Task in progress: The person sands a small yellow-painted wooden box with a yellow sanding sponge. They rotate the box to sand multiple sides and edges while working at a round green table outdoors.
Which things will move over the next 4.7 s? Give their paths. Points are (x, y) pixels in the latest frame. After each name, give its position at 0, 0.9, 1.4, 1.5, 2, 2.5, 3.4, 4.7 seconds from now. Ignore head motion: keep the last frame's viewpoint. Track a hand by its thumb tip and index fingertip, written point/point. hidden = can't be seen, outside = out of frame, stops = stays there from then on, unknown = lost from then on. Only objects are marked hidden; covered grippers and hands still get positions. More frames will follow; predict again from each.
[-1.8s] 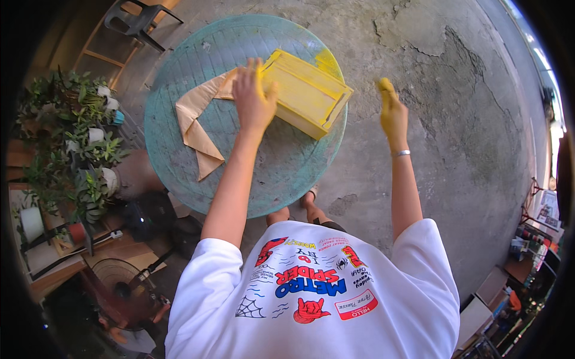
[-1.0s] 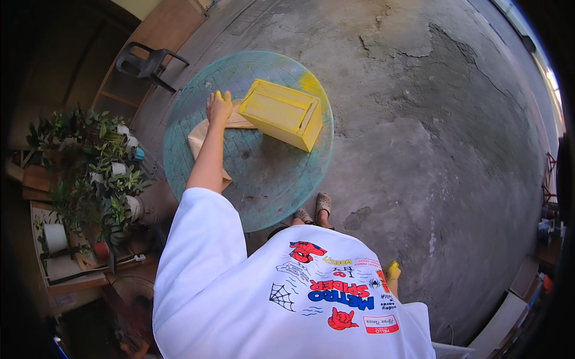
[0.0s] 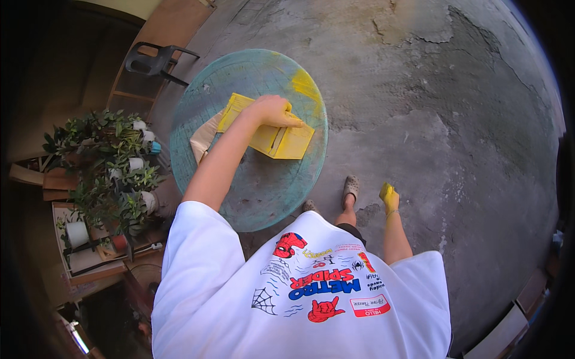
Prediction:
yellow-painted wooden box: (268, 130) (276, 130) (283, 129) (283, 130) (291, 123) (301, 124) stops
yellow sanding sponge: (387, 190) (391, 160) (405, 185) (401, 183) (284, 130) (294, 105) (279, 136) (294, 98)
left hand: (298, 123)/(283, 118) (237, 151)/(248, 142) (243, 150)/(254, 142) (240, 148)/(253, 143) (230, 136)/(255, 134) (241, 138)/(258, 137) (248, 137)/(251, 139) (247, 136)/(250, 137)
right hand: (388, 183)/(385, 185) (396, 155)/(390, 155) (409, 181)/(404, 181) (405, 180)/(400, 180) (296, 139)/(285, 125) (300, 129)/(289, 119) (286, 141)/(275, 130) (298, 124)/(291, 112)

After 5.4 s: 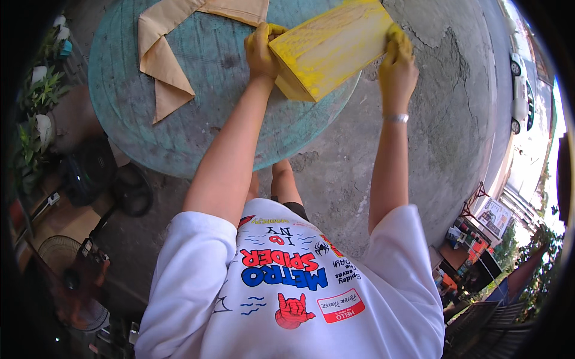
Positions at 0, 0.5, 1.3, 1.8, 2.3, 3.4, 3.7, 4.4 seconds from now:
yellow sanding sponge: (394, 37) (345, 64) (315, 75) (386, 19) (298, 71) (332, 15) (287, 42) (297, 37)
left hand: (282, 29)/(281, 34) (284, 32)/(279, 36) (286, 31)/(279, 37) (290, 30)/(285, 38) (277, 32)/(283, 38) (278, 36)/(286, 39) (281, 40)/(286, 41) (287, 43)/(281, 43)
right hand: (377, 63)/(378, 46) (356, 71)/(351, 49) (330, 72)/(327, 53) (358, 49)/(359, 37) (322, 57)/(320, 37) (317, 36)/(315, 19) (302, 51)/(299, 25) (319, 31)/(317, 15)

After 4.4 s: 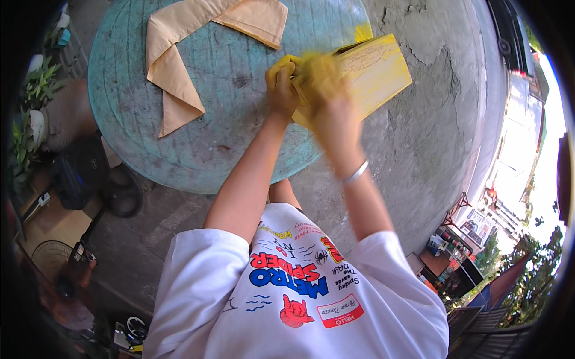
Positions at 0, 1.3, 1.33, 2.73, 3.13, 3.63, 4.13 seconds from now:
yellow sanding sponge: (318, 68) (341, 64) (311, 80) (321, 74) (320, 83) (403, 43) (311, 89)
right hand: (339, 65)/(341, 50) (381, 51)/(382, 41) (376, 53)/(377, 43) (322, 92)/(323, 73) (330, 85)/(336, 65) (383, 52)/(383, 46) (323, 95)/(325, 75)

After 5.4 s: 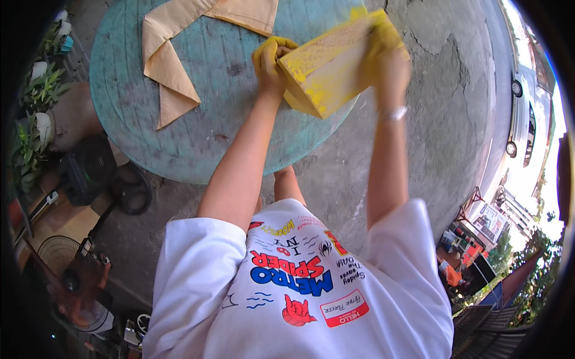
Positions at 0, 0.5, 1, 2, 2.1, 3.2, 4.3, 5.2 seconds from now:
yellow sanding sponge: (382, 37) (317, 85) (404, 43) (405, 53) (409, 49) (395, 43) (364, 38) (380, 18)
right hand: (363, 55)/(367, 43) (336, 79)/(332, 58) (385, 69)/(389, 52) (344, 114)/(341, 87) (347, 112)/(346, 85) (374, 70)/(376, 52) (357, 48)/(360, 34) (369, 25)/(373, 18)

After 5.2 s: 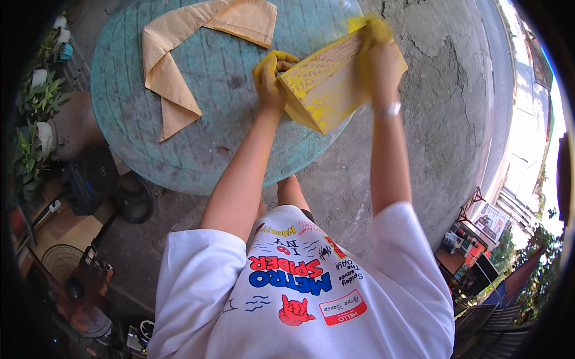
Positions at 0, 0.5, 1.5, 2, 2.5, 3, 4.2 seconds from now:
yellow-painted wooden box: (335, 79) (333, 75) (337, 73) (332, 74) (329, 67) (325, 61) (313, 81)
yellow sanding sponge: (376, 29) (338, 55) (329, 117) (394, 51) (423, 63) hidden (400, 153)
left hand: (289, 59)/(291, 61) (284, 60)/(286, 67) (288, 60)/(287, 65) (287, 58)/(289, 62) (263, 44)/(287, 53) (339, 39)/(333, 43) (310, 91)/(293, 80)
right hand: (366, 36)/(369, 29) (326, 64)/(334, 43) (320, 141)/(319, 116) (380, 81)/(381, 61) (422, 65)/(419, 58) (330, 262)/(326, 262) (407, 151)/(399, 148)

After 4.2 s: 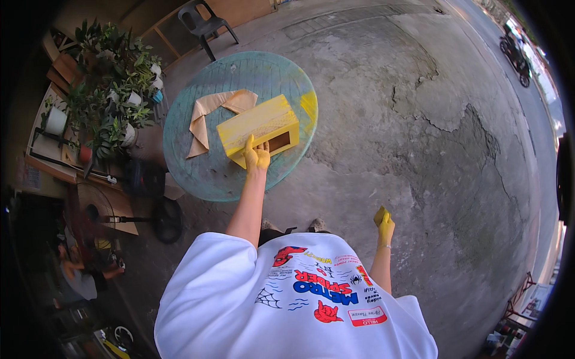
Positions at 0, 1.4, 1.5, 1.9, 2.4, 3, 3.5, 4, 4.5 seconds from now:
yellow sanding sponge: (382, 215) (261, 145) (247, 157) (250, 147) (266, 133) (293, 123) (290, 123) (247, 156) (276, 133)
left hand: (250, 134)/(249, 132) (256, 165)/(235, 129) (254, 163)/(234, 131) (250, 161)/(235, 131) stops
right hand: (387, 211)/(382, 212) (263, 158)/(255, 142) (249, 171)/(241, 155) (252, 158)/(246, 145) (263, 142)/(265, 129) (287, 137)/(290, 124) (285, 137)/(285, 126) (252, 163)/(249, 148) (273, 143)/(274, 132)

